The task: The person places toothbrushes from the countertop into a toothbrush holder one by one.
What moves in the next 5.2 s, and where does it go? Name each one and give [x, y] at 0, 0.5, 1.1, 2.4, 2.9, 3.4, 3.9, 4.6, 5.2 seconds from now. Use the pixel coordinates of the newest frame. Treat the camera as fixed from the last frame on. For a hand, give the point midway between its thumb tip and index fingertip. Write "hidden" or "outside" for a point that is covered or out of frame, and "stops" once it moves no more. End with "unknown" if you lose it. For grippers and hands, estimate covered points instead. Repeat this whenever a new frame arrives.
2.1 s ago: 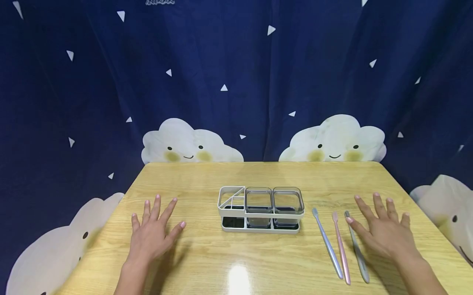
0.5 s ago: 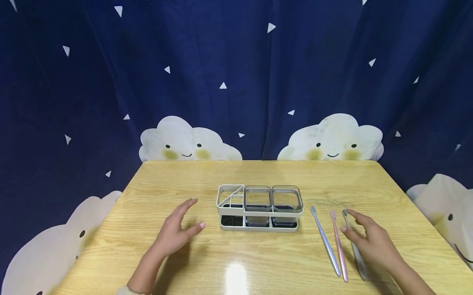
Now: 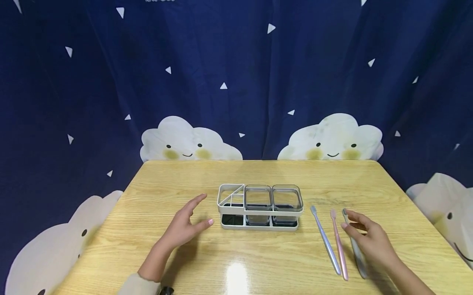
left hand: [212, 206] [218, 201] [220, 196] [227, 194] stops
right hand: [346, 216] [342, 217] [334, 216] [327, 214] [321, 219] [316, 223] stops

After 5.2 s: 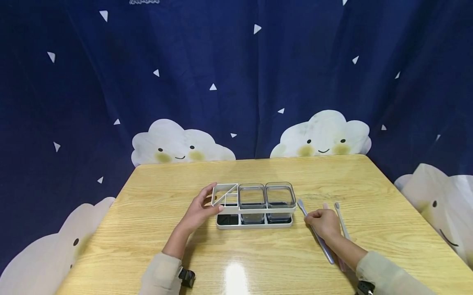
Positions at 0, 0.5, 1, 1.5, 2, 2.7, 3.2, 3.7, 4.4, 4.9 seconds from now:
blue toothbrush: [316, 232] [318, 226] [318, 220] [311, 213] [312, 203] [313, 187] [311, 175] [299, 171] [276, 172] [258, 173]
right hand: [309, 219] [312, 210] [314, 203] [310, 198] [313, 190] [316, 179] [315, 168] [305, 163] [281, 163] [262, 165]

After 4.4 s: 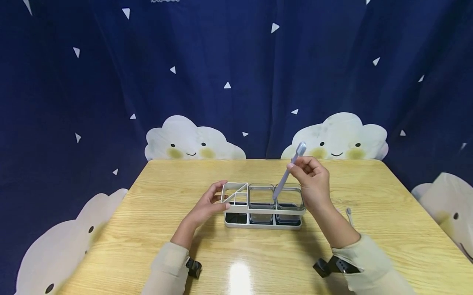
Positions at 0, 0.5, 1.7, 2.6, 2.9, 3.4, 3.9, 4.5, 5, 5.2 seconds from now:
blue toothbrush: [287, 173] [270, 173] [253, 179] [247, 191] stops
right hand: [293, 164] [274, 165] [259, 170] [250, 183] [250, 187] [249, 188] [249, 188] [261, 184] [277, 185] [285, 184]

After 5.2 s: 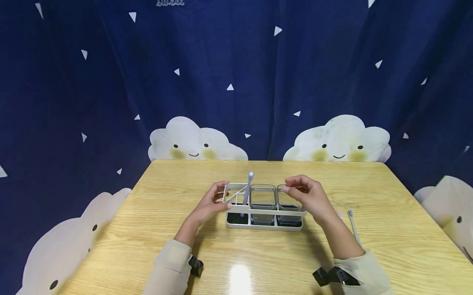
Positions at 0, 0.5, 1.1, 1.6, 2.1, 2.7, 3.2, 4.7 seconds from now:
right hand: [287, 185] [302, 187] [328, 190] [341, 197] [349, 203] [354, 209] [358, 213] [355, 225]

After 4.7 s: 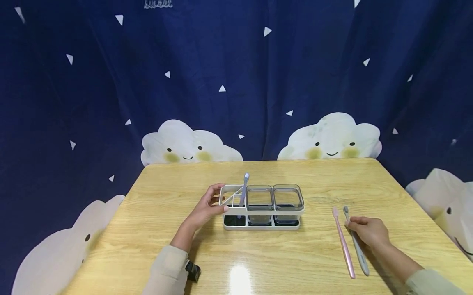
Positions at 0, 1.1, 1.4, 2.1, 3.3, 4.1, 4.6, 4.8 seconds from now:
gray toothbrush: [356, 241] [359, 239] [361, 235] [362, 227] [353, 209] [341, 197] [337, 185] [335, 183]
right hand: [350, 222] [349, 223] [351, 219] [355, 206] [358, 194] [347, 185] [344, 177] [342, 174]

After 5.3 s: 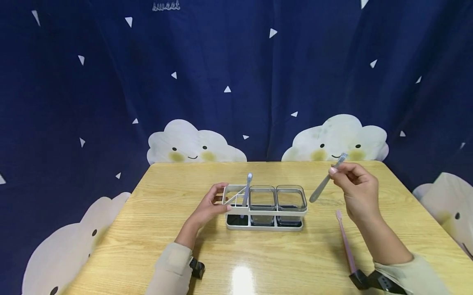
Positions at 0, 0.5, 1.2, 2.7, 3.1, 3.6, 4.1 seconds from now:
gray toothbrush: [327, 179] [316, 177] [293, 175] [258, 181] [253, 185] [249, 192] [247, 196]
right hand: [334, 170] [324, 166] [300, 165] [265, 170] [258, 175] [254, 182] [250, 187]

